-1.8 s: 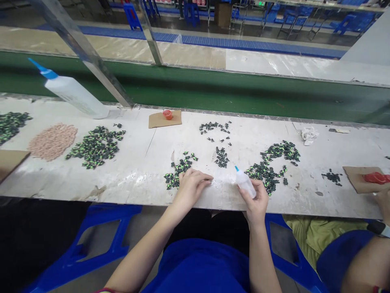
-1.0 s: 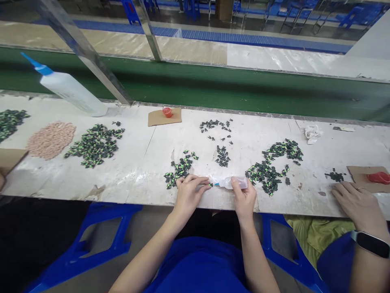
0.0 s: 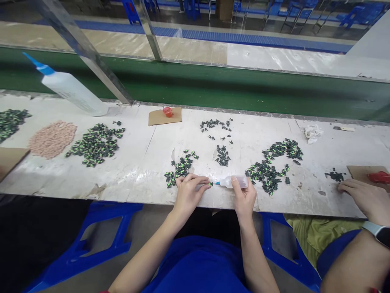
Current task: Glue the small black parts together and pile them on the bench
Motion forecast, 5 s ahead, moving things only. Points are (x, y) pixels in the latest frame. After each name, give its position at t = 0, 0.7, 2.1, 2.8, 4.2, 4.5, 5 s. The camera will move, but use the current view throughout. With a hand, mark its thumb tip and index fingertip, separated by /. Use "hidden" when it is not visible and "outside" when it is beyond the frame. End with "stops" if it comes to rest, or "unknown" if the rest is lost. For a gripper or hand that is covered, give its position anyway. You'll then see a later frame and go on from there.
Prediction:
small glue bottle with blue tip: (233, 182) (245, 177) (238, 174) (238, 174) (238, 174) (237, 177) (247, 185)
small black and green part: hidden hidden hidden hidden hidden (198, 157) (211, 184)
left hand: (208, 185)/(209, 183) (211, 179)/(212, 179) (207, 186)/(210, 185) (213, 192)/(214, 191) (194, 161)/(200, 160) (196, 157)/(200, 161) (210, 186)/(213, 183)
right hand: (233, 177)/(234, 183) (239, 178)/(246, 178) (219, 187)/(216, 187) (216, 193)/(217, 189) (248, 180)/(258, 171) (231, 177)/(237, 172) (245, 183)/(243, 183)

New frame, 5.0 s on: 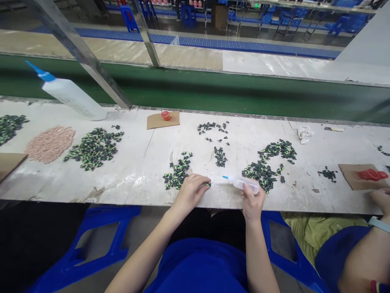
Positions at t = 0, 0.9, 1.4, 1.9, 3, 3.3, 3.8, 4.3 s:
small glue bottle with blue tip: (243, 184) (229, 185) (229, 185) (230, 185) (233, 170) stops
bunch of small black parts: (220, 156) (220, 156) (220, 156) (220, 156) (222, 159) (213, 167) (210, 168) (206, 169)
left hand: (207, 186)/(211, 184) (208, 185)/(209, 182) (208, 185)/(208, 182) (208, 185)/(208, 182) (224, 158)/(226, 153) (214, 172)/(217, 170) (221, 161)/(223, 163) (206, 189)/(209, 185)
right hand: (241, 182)/(240, 183) (229, 181)/(230, 189) (229, 180)/(232, 190) (230, 180)/(233, 190) (226, 174)/(240, 172) (228, 177)/(241, 172) (234, 187)/(239, 183) (215, 189)/(213, 188)

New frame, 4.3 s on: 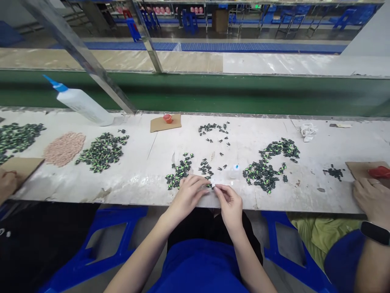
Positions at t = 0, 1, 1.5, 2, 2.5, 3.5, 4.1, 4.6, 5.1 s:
small glue bottle with blue tip: (235, 171) (235, 171) (235, 171) (235, 171) (235, 171) (235, 171) (235, 171) (238, 172) (244, 180)
small black and green part: (209, 186) (212, 187) (215, 190) (216, 194) (218, 199) (219, 196) hidden hidden hidden
small black part: (214, 186) (214, 187) (218, 191) (219, 195) (222, 199) (221, 196) hidden hidden hidden
left hand: (208, 189)/(211, 185) (211, 190)/(211, 184) (214, 193)/(212, 185) (215, 197)/(212, 189) (215, 201)/(212, 197) (213, 192)/(220, 195) (191, 168)/(197, 166) (189, 175)/(191, 179) (196, 177)/(198, 179)
right hand: (216, 188)/(214, 188) (217, 192)/(214, 191) (221, 196)/(217, 196) (221, 198)/(218, 197) (222, 201)/(226, 202) (218, 196)/(222, 187) (253, 177)/(260, 169) (231, 176)/(237, 171) (237, 184)/(238, 181)

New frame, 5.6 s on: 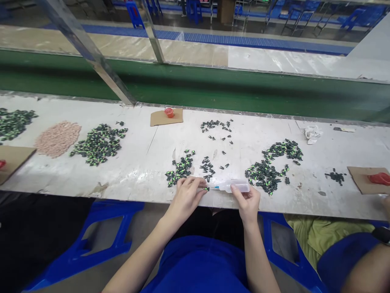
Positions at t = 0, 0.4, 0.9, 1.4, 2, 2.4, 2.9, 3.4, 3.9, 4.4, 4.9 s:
small glue bottle with blue tip: (233, 186) (227, 187) (227, 187) (227, 187) (227, 187) (240, 181) (231, 174) stops
left hand: (203, 189)/(206, 186) (204, 189)/(205, 184) (205, 189)/(205, 185) (205, 190)/(205, 185) (205, 189)/(205, 185) (205, 185)/(204, 186) (204, 176)/(208, 177) (202, 180)/(205, 183) (213, 188)/(216, 189) (203, 187)/(208, 188) (205, 190)/(209, 190)
right hand: (231, 185)/(231, 187) (225, 185)/(224, 189) (225, 185)/(225, 189) (225, 184)/(225, 190) (226, 184)/(225, 190) (234, 183)/(241, 182) (225, 179)/(243, 172) (220, 190)/(223, 188) (215, 190)/(216, 191) (214, 191)/(212, 190) (213, 193)/(211, 191)

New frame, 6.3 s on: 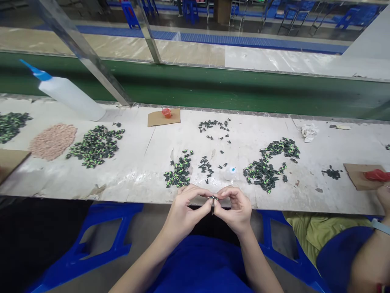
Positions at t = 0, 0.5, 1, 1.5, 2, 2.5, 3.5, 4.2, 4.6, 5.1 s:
small glue bottle with blue tip: (231, 173) (231, 173) (230, 174) (245, 185) (233, 191) (230, 189) (230, 188) (239, 182) (233, 173) (233, 172)
small black and green part: (213, 198) (259, 182) hidden hidden hidden hidden hidden hidden hidden hidden
small black part: (216, 198) (260, 182) hidden hidden hidden hidden hidden hidden hidden hidden
left hand: (210, 198)/(212, 199) (198, 186)/(202, 182) (188, 176)/(190, 181) (210, 189)/(214, 188) (205, 190)/(208, 188) (205, 188)/(208, 189) (206, 189)/(208, 189) (205, 188)/(208, 187) (208, 181)/(209, 181) (213, 189)/(219, 187)
right hand: (214, 200)/(220, 197) (257, 186)/(258, 185) (226, 178)/(232, 172) (240, 186)/(241, 180) (234, 185)/(233, 192) (230, 184)/(229, 192) (230, 184)/(230, 194) (235, 183)/(239, 182) (226, 177)/(243, 170) (216, 189)/(216, 184)

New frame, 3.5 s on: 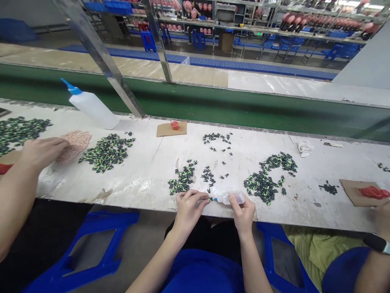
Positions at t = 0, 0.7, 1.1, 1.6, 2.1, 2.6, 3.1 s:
small glue bottle with blue tip: (230, 198) (239, 192) (233, 183) stops
left hand: (206, 198)/(209, 199) (205, 198)/(209, 197) (208, 191)/(210, 191) (215, 198)/(220, 197) (208, 200)/(210, 197) (210, 195)/(214, 195) (212, 198)/(216, 196)
right hand: (230, 194)/(230, 204) (235, 193)/(239, 192) (226, 187)/(242, 181) (217, 198)/(217, 193) (221, 198)/(220, 194) (218, 197)/(216, 195) (219, 199)/(215, 197)

